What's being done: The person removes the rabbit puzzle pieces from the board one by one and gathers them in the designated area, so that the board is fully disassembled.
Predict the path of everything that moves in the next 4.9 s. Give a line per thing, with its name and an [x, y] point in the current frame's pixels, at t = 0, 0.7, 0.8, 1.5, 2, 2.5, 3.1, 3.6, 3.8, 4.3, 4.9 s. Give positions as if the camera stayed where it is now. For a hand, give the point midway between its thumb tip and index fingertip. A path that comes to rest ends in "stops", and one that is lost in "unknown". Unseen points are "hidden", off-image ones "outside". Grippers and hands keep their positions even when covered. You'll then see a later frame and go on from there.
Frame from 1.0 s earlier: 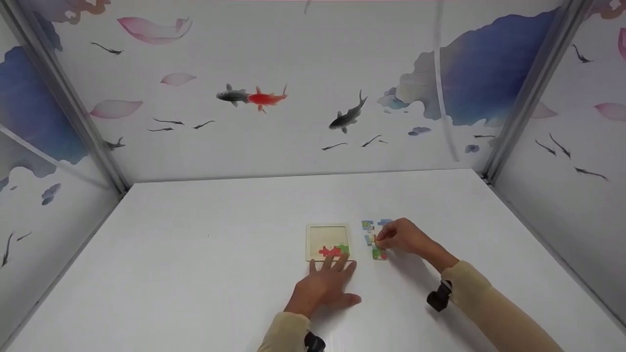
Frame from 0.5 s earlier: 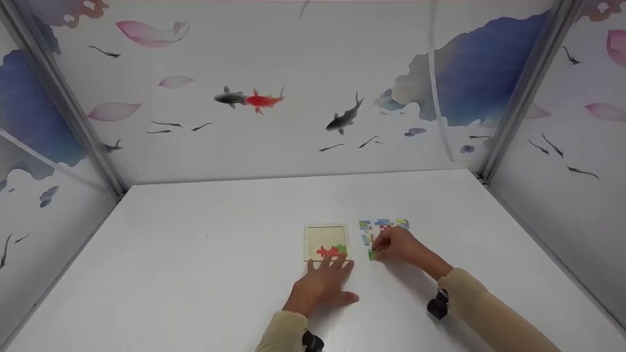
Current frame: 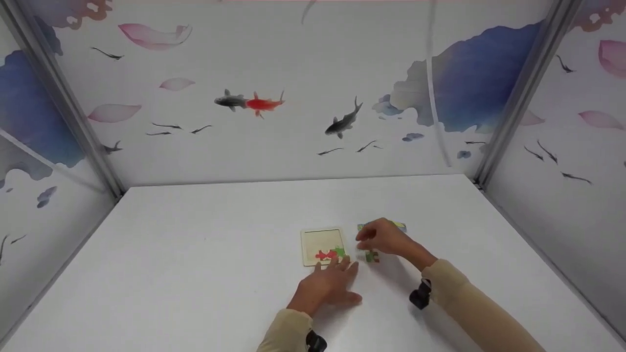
red puzzle piece: [326, 256] [326, 256] [325, 254] [325, 253] [350, 237] [383, 248] [386, 258] [385, 257] [385, 257] hidden hidden
right hand: [362, 244] [336, 244] [334, 247] [333, 247] [359, 232] [390, 241] [393, 255] [380, 247] [366, 245] [344, 249] [339, 253]

